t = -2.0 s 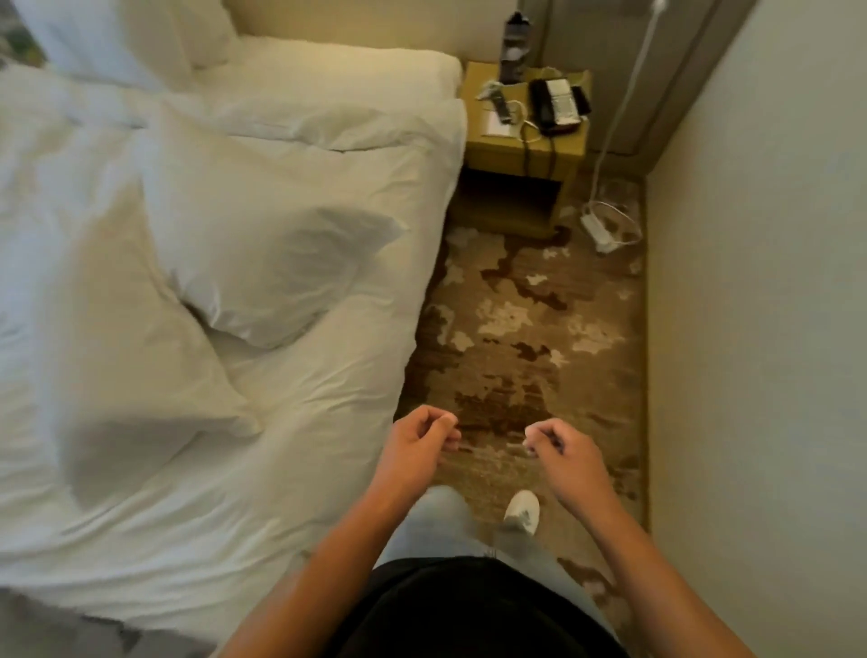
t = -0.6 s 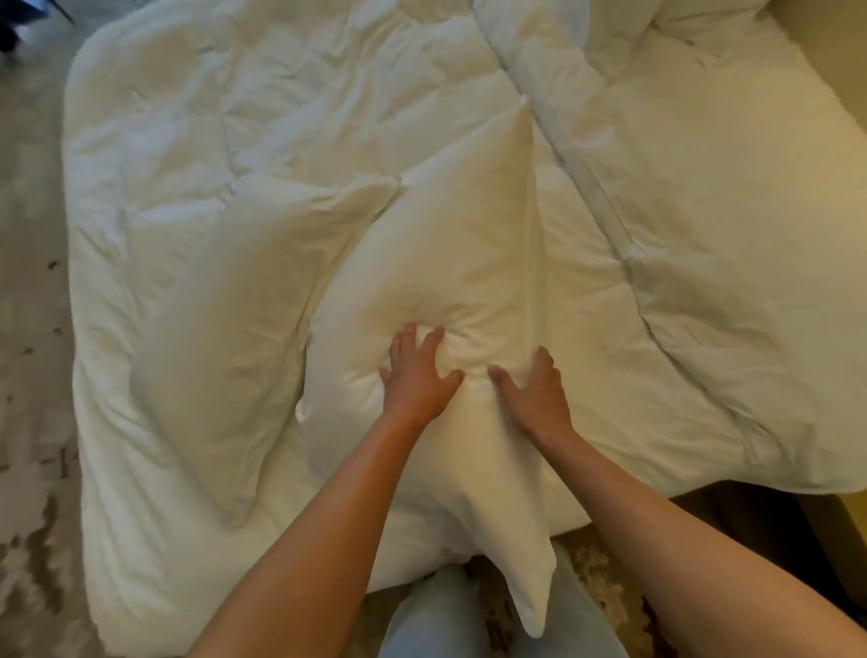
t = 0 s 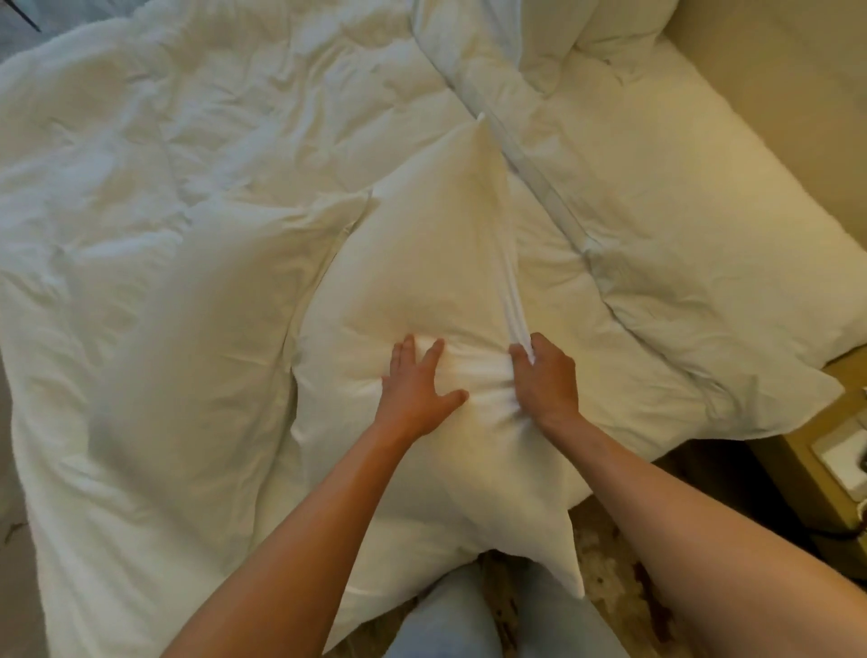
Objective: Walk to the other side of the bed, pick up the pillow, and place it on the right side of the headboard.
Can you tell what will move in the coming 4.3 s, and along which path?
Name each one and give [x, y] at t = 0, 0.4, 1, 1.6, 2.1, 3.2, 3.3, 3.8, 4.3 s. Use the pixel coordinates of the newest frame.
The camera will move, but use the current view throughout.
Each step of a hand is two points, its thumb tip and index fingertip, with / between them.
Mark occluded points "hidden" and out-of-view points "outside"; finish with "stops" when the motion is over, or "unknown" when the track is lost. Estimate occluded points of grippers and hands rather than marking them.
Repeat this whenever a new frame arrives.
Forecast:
large white pillow: [427, 346] [519, 357] outside outside outside [835, 319] [821, 322] [840, 316] outside
left hand: [464, 390]/[435, 338] [549, 364]/[496, 302] [795, 296]/[811, 244] [837, 258]/[817, 265] [814, 230]/[796, 234] [723, 200]/[701, 212] [704, 210]/[683, 213] [719, 172]/[709, 193] outside
right hand: [517, 343]/[525, 365] [579, 254]/[597, 279] outside outside outside outside outside outside outside

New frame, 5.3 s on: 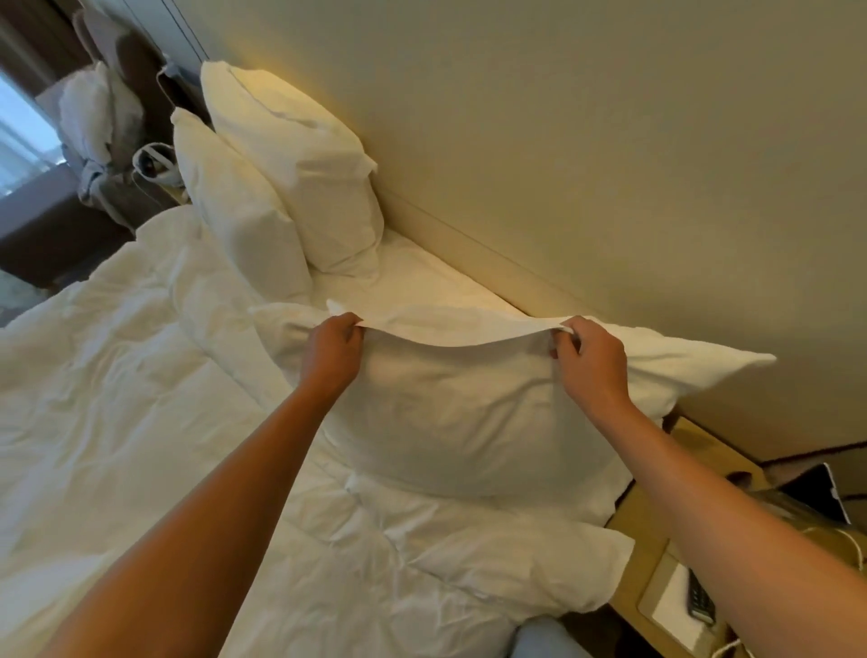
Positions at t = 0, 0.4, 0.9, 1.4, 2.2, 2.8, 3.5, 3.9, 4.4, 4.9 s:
large white pillow: [467, 400] [480, 368] [476, 372] [457, 371] [419, 298] [417, 266] [452, 265] [479, 273] [495, 265] [499, 280]
left hand: [356, 326]/[365, 326] [364, 311]/[373, 314] [361, 316]/[373, 320] [361, 275]/[372, 282] [352, 231]/[361, 236] [360, 157]/[367, 169] [432, 253]/[426, 224] [472, 277]/[461, 244] [504, 312]/[482, 287] [383, 470]/[386, 466]
right hand: [567, 331]/[558, 348] [545, 314]/[543, 324] [539, 319]/[543, 335] [547, 313]/[544, 336] [497, 276]/[486, 291] [507, 210]/[501, 232] [489, 281]/[502, 260] [517, 310]/[531, 274] [536, 318]/[537, 285] [481, 458]/[474, 441]

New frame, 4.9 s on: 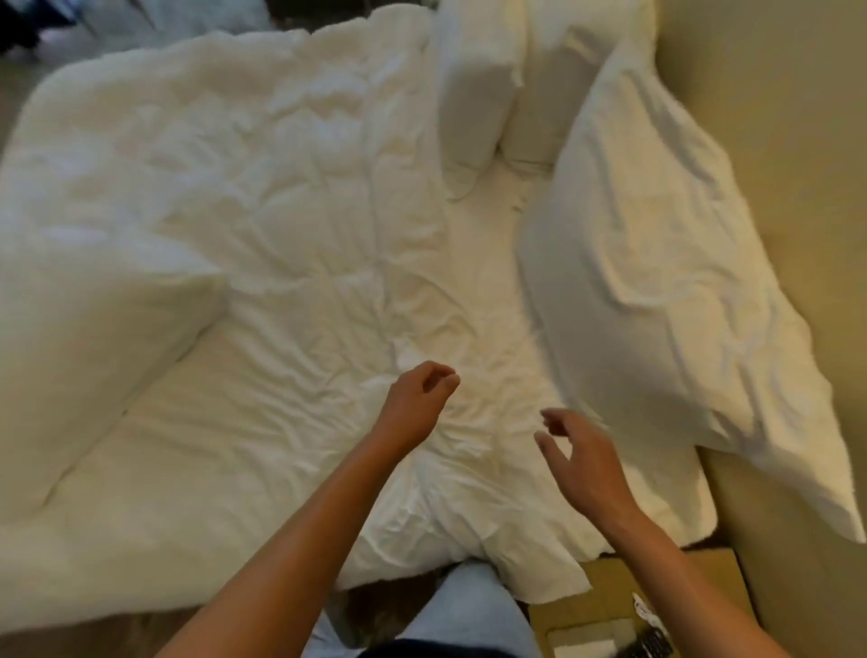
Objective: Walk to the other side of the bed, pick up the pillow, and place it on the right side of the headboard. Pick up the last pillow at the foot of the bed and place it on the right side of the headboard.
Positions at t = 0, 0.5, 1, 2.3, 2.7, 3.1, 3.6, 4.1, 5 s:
smaller white pillow: [81, 360] [81, 360] [81, 360] [119, 358] [136, 360] [120, 367] [88, 374] [102, 392] [112, 498]
left hand: [454, 379]/[457, 377] [79, 652]/[94, 645] outside outside [3, 333]/[12, 336] outside/[0, 354] outside outside outside
right hand: [537, 436]/[541, 417] [151, 566]/[154, 560] [2, 612]/[2, 615] [3, 313]/[21, 300] [22, 315]/[47, 305] [24, 336]/[40, 316] outside/[6, 310] [38, 352]/[46, 350] [33, 509]/[28, 534]

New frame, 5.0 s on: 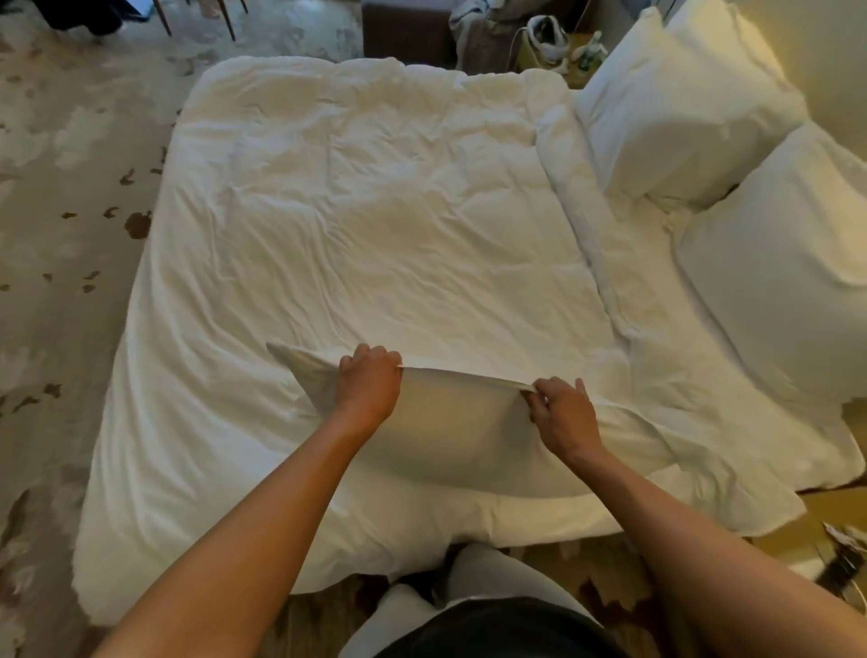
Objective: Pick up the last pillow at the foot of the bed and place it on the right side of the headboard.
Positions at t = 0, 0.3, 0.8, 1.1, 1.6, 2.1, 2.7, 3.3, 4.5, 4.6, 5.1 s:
smaller white pillow: [461, 423] [457, 434] [482, 426] [500, 420] [625, 404] outside outside outside outside outside outside
left hand: [389, 359]/[393, 367] [381, 367]/[383, 382] [411, 369]/[406, 383] [416, 358]/[408, 378] [505, 296]/[495, 317] [781, 292]/[758, 310] [862, 270]/[838, 284] [794, 236]/[776, 250] [778, 252]/[768, 264] [781, 245]/[773, 256] outside/[853, 177]
right hand: [531, 393]/[536, 411] [524, 388]/[543, 408] [564, 403]/[576, 410] [567, 399]/[582, 408] [680, 369]/[693, 390] outside outside outside outside outside outside

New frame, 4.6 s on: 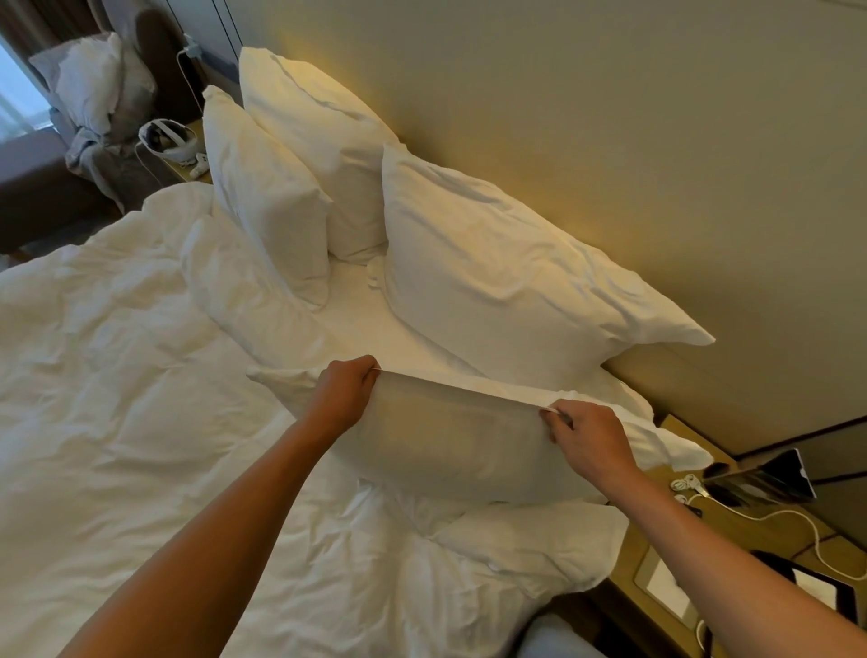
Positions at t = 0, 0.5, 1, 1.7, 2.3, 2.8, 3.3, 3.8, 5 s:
smaller white pillow: [461, 437] [450, 373] [442, 347] [422, 360] [403, 315] [402, 314] [422, 309] [435, 296] [436, 316]
left hand: [370, 369]/[374, 383] [380, 246]/[382, 257] [404, 341]/[385, 319] [402, 371]/[370, 345] [413, 354]/[386, 335] [428, 360]/[390, 336] [442, 333]/[394, 323] [467, 319]/[423, 306] [470, 353]/[429, 327]
right hand: [547, 409]/[549, 434] [541, 341]/[539, 368] [488, 327]/[497, 310] [419, 326]/[421, 323] [423, 304]/[438, 290] [452, 317]/[459, 320] [473, 315]/[483, 327] [491, 293]/[501, 305] [470, 310]/[480, 305]

